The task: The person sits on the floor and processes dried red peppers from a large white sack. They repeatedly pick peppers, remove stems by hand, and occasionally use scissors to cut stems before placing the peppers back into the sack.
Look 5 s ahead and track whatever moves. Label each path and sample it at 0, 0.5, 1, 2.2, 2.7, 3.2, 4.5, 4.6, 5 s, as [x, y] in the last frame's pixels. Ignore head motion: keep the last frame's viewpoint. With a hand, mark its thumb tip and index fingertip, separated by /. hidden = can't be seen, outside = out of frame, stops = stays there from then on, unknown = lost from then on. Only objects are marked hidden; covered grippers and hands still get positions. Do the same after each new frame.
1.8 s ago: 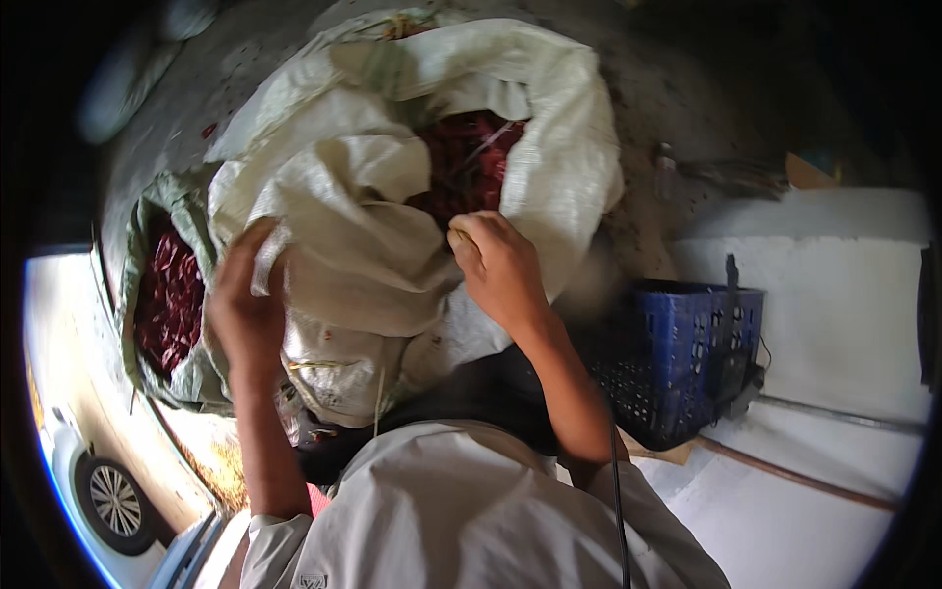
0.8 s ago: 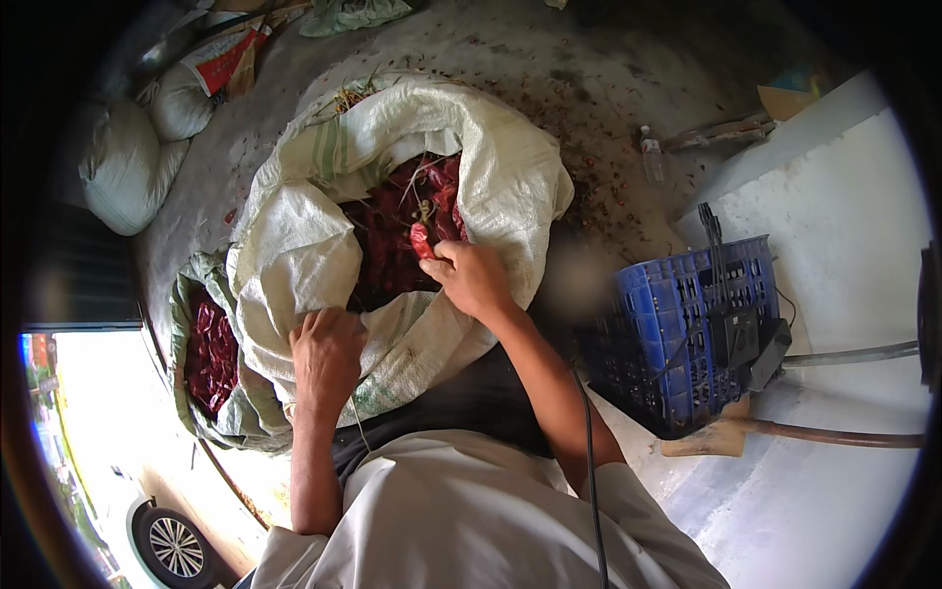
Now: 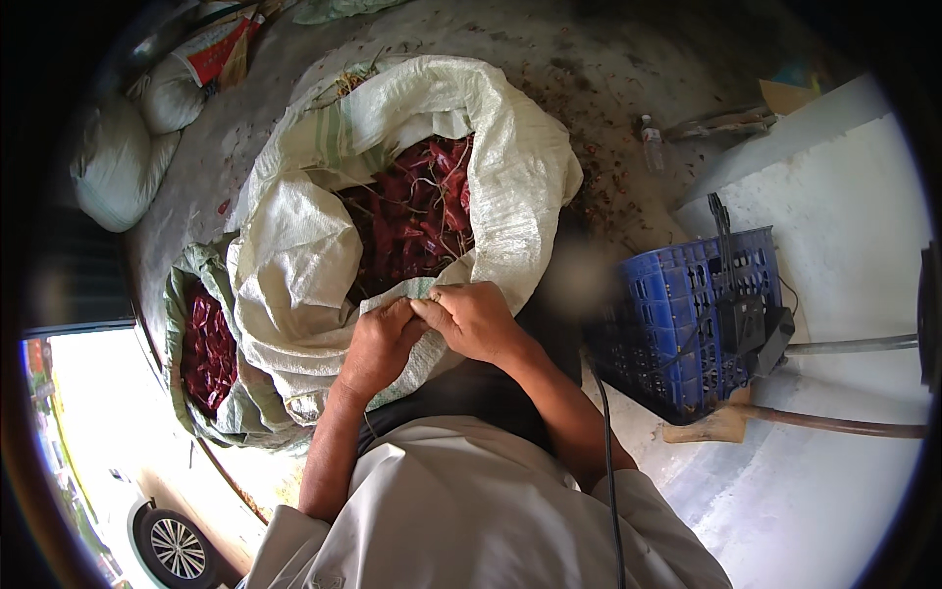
handful of dried red peppers: [412, 308] hidden hidden [398, 268] [402, 304] [388, 298] [405, 294] [402, 295] hidden
left hand: [427, 322]/[418, 315] [385, 238]/[372, 243] [379, 248]/[367, 249] [394, 280]/[389, 268] [409, 311]/[408, 296] [398, 288]/[397, 286] [418, 291]/[417, 281] [413, 295]/[409, 278] [419, 306]/[419, 288]
right hand: [416, 305]/[436, 307] [455, 271]/[441, 296] [427, 293]/[419, 302] [420, 288]/[427, 310] [415, 298]/[427, 295] [474, 254]/[468, 268] [446, 267]/[447, 285] [433, 276]/[438, 277] [421, 296]/[438, 293]

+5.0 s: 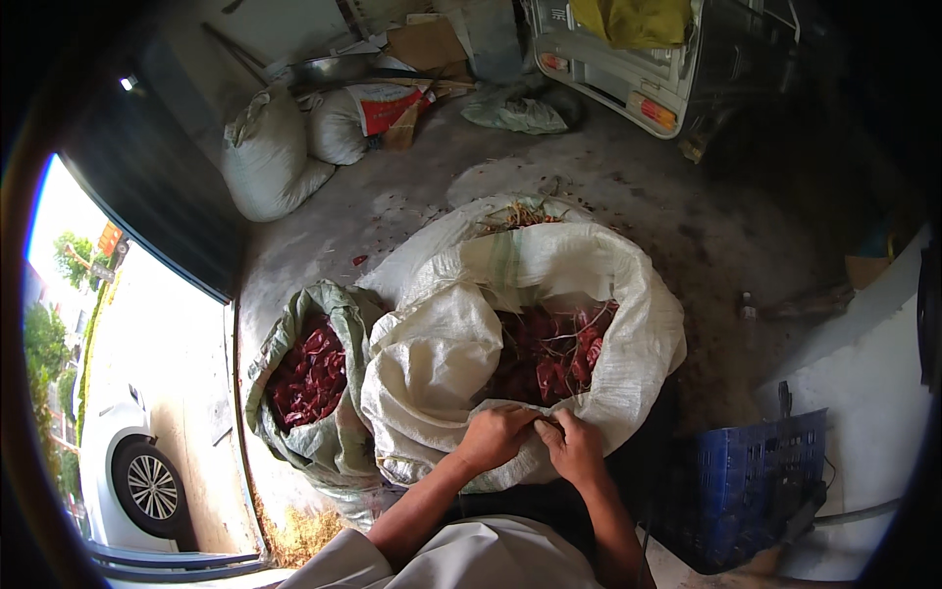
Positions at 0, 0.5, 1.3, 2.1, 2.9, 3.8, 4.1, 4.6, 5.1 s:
black-handled scissors: hidden hidden hidden hidden hidden [512, 251] [529, 231] [507, 336] [528, 411]
handful of dried red peppers: hidden hidden [513, 391] [512, 395] [470, 356] hidden hidden [487, 362] [506, 397]
left hand: [532, 428]/[537, 414] [544, 440]/[545, 424] [524, 389]/[528, 380] [517, 399]/[522, 381] [475, 338]/[479, 338] [510, 327]/[510, 321] [521, 322]/[514, 320] [480, 323]/[494, 324] [518, 382]/[527, 388]
right hand: [539, 422]/[551, 423] [552, 423]/[564, 429] [587, 391]/[581, 398] [535, 401]/[547, 402] [484, 341]/[505, 298] [519, 259]/[524, 254] [527, 237]/[537, 226] [508, 360]/[498, 358] [512, 444]/[541, 404]

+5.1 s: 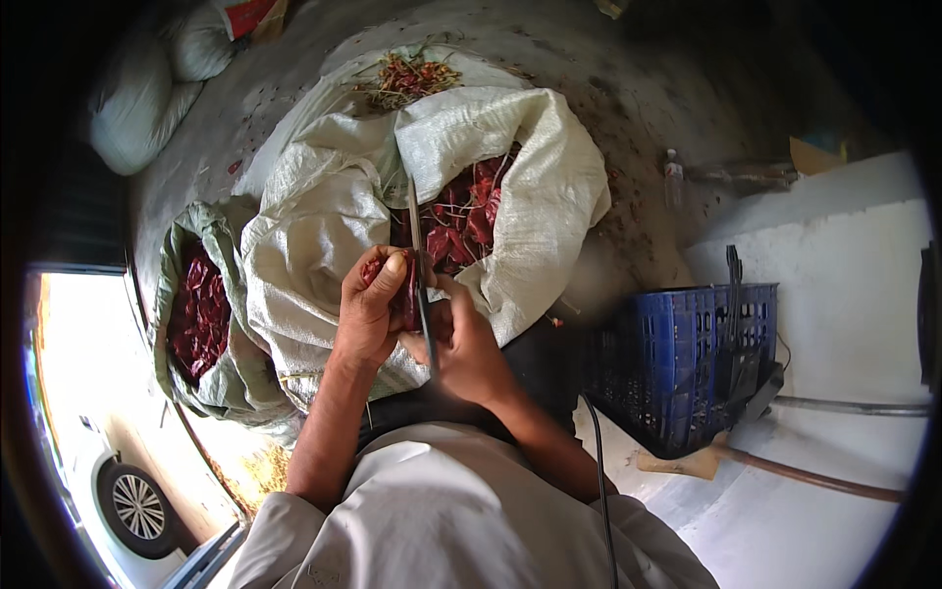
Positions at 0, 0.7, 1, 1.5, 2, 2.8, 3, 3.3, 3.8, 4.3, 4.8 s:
black-handled scissors: [422, 287] [442, 319] [432, 324] [433, 326] [424, 330] [404, 317] [396, 307] [471, 124] [385, 147] stops
handful of dried red peppers: [387, 277] [358, 273] [353, 281] [352, 281] [355, 280] [345, 270] [342, 259] [354, 279] [310, 280] [344, 275] [385, 279]
left hand: [398, 254]/[413, 260] [370, 264]/[376, 250] [365, 268]/[368, 256] [361, 270]/[367, 261] [366, 273]/[368, 259] [351, 260]/[352, 247] [350, 250]/[353, 240] [372, 266]/[374, 263] [315, 262]/[320, 262] [370, 268]/[369, 269] [410, 281]/[408, 267]
right hand: [408, 334]/[436, 276] [423, 370]/[454, 306] [437, 368]/[446, 315] [444, 372]/[447, 319] [434, 380]/[443, 325] [400, 361]/[417, 316] [396, 346]/[414, 305] [424, 150]/[456, 133] [410, 203]/[433, 201] [433, 251]/[453, 232] [406, 298]/[411, 279]

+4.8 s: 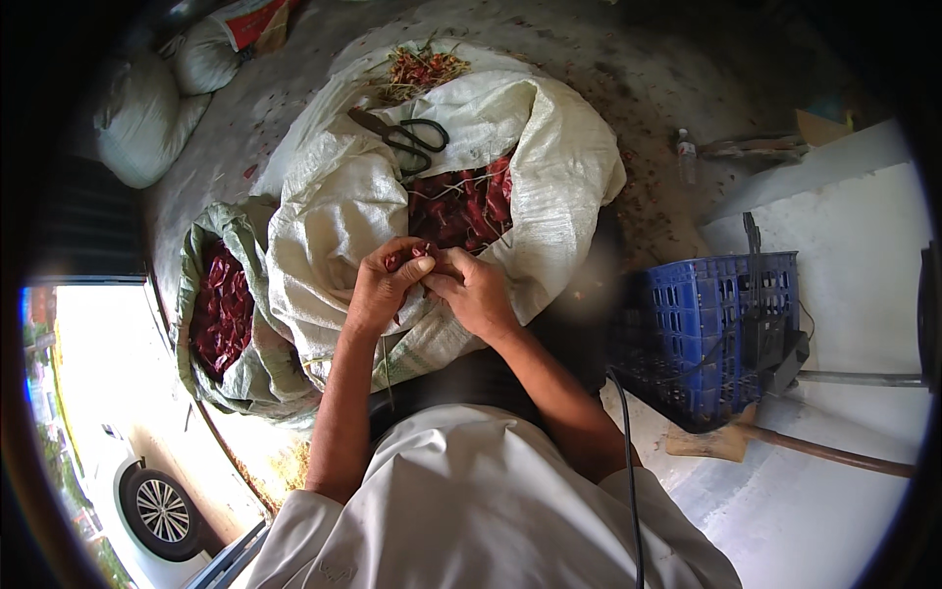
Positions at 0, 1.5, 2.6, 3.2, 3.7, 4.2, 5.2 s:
handful of dried red peppers: [406, 261] [425, 286] hidden hidden hidden hidden hidden
handful of dried red peppers: hidden hidden hidden hidden hidden [457, 267] [420, 258]
left hand: [431, 261]/[429, 248] [433, 281]/[435, 276] [400, 264]/[396, 261] [434, 258]/[423, 234] [432, 264]/[435, 258] [445, 276]/[447, 257] [441, 277]/[431, 268]
right hand: [429, 278]/[432, 261] [464, 269]/[458, 271] [448, 268]/[457, 250] [440, 265]/[449, 261] [445, 282]/[445, 268] [470, 251]/[470, 244] [479, 242]/[485, 225]

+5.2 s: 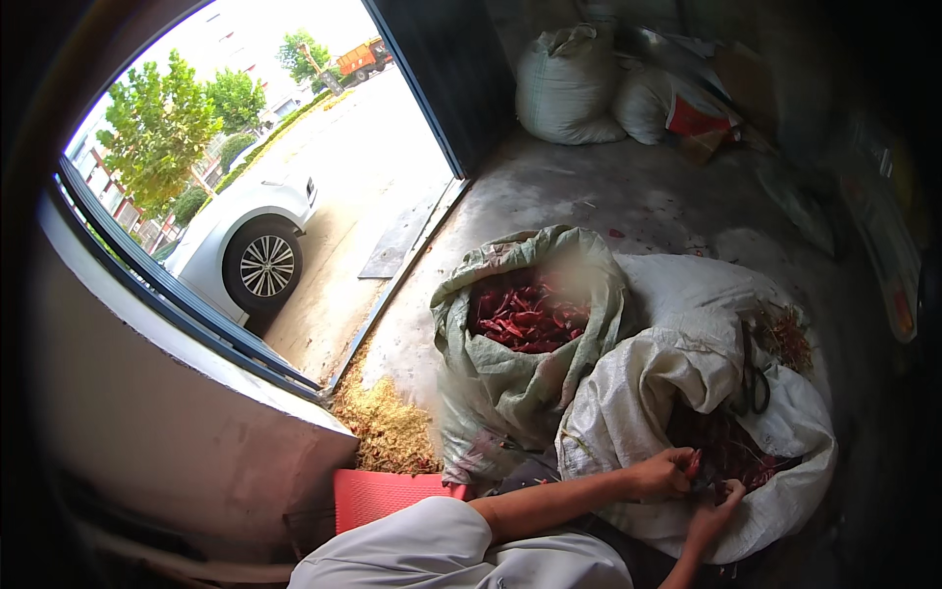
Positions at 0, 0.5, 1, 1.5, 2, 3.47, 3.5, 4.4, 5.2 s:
black-handled scissors: [752, 373] [752, 373] [752, 373] [752, 373] [752, 373] [759, 419] [759, 426] [700, 467] [721, 441]
handful of dried red peppers: [693, 465] [704, 474] [696, 485] [694, 484] [679, 479] [698, 410] [700, 411] [700, 413] [734, 383]
left hand: [689, 489]/[690, 477] [702, 479]/[700, 466] [694, 503]/[699, 497] [683, 496]/[684, 493] [683, 487]/[690, 485] [705, 419]/[710, 410] [706, 419]/[711, 410] [707, 425]/[712, 414] [736, 400]/[742, 388]
right hand: [712, 486]/[724, 480] [708, 487]/[713, 479] [707, 499]/[703, 502] [698, 498]/[701, 502] [700, 489]/[689, 492] [752, 424]/[773, 408] [747, 435]/[765, 418] [673, 499]/[724, 465] [710, 467]/[743, 448]

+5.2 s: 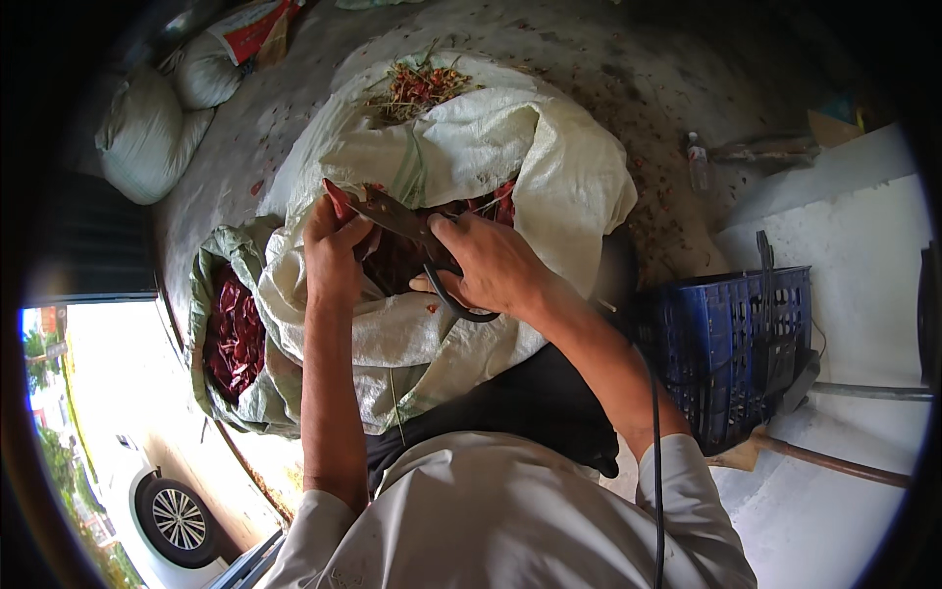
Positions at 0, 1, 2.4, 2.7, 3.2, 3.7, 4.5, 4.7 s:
black-handled scissors: [425, 240] [431, 145] stops
handful of dried red peppers: [347, 206] [273, 276] hidden hidden hidden hidden hidden hidden
dried red pepper: hidden hidden [445, 301] [451, 321] [460, 329] [456, 319] [451, 312] [450, 311]
left hand: [367, 213]/[363, 196] [274, 268]/[278, 251] [443, 317]/[440, 297] [449, 335]/[451, 314] [465, 339]/[457, 328] [465, 319]/[467, 319] [423, 287]/[423, 272] [445, 312]/[452, 301]
right hand: [422, 283]/[441, 226] [423, 207]/[432, 200] [471, 297]/[464, 295] [462, 309]/[471, 314] [465, 319]/[473, 326] [500, 288]/[496, 304] [487, 275]/[479, 292] [462, 298]/[459, 318]

